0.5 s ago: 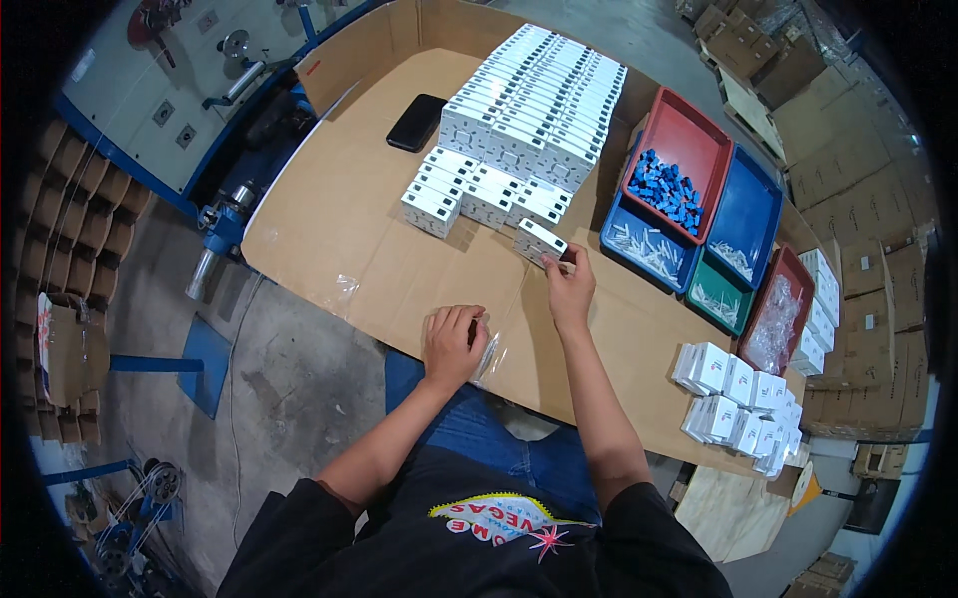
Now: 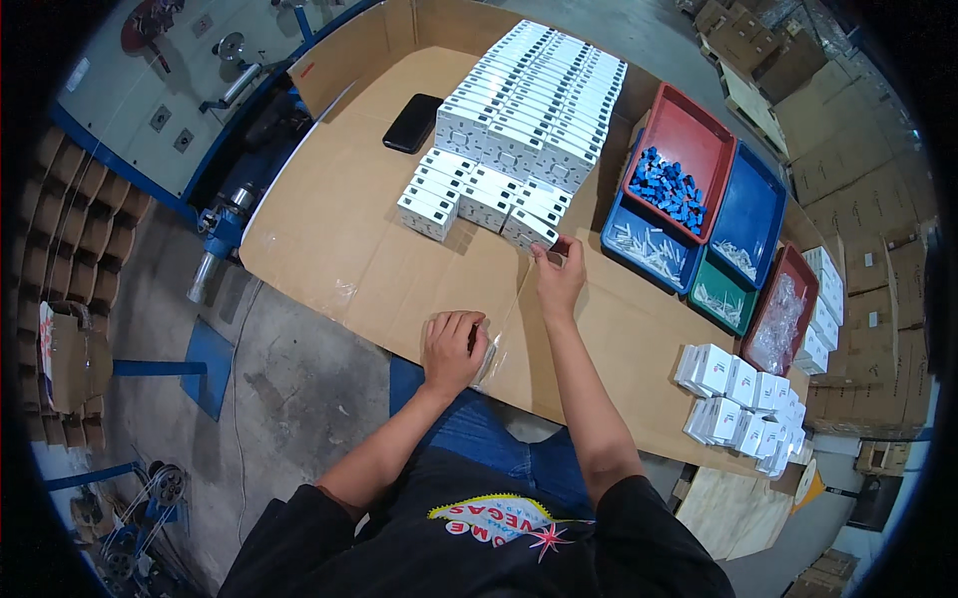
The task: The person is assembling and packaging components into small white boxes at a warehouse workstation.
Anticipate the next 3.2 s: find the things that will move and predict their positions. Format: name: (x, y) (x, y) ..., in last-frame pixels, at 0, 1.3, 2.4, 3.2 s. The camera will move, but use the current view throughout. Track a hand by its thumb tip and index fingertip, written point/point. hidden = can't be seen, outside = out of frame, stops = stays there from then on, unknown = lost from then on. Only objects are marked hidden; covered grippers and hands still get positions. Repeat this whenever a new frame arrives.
small white printed box: (713, 368) (713, 368) (705, 365) (646, 415)
left hand: (480, 329)/(479, 318) (459, 320)/(459, 307) (550, 397)/(558, 381) (621, 389)/(634, 374)
right hand: (535, 245)/(554, 239) (596, 355)/(590, 356) (700, 378)/(710, 335) (640, 441)/(677, 397)

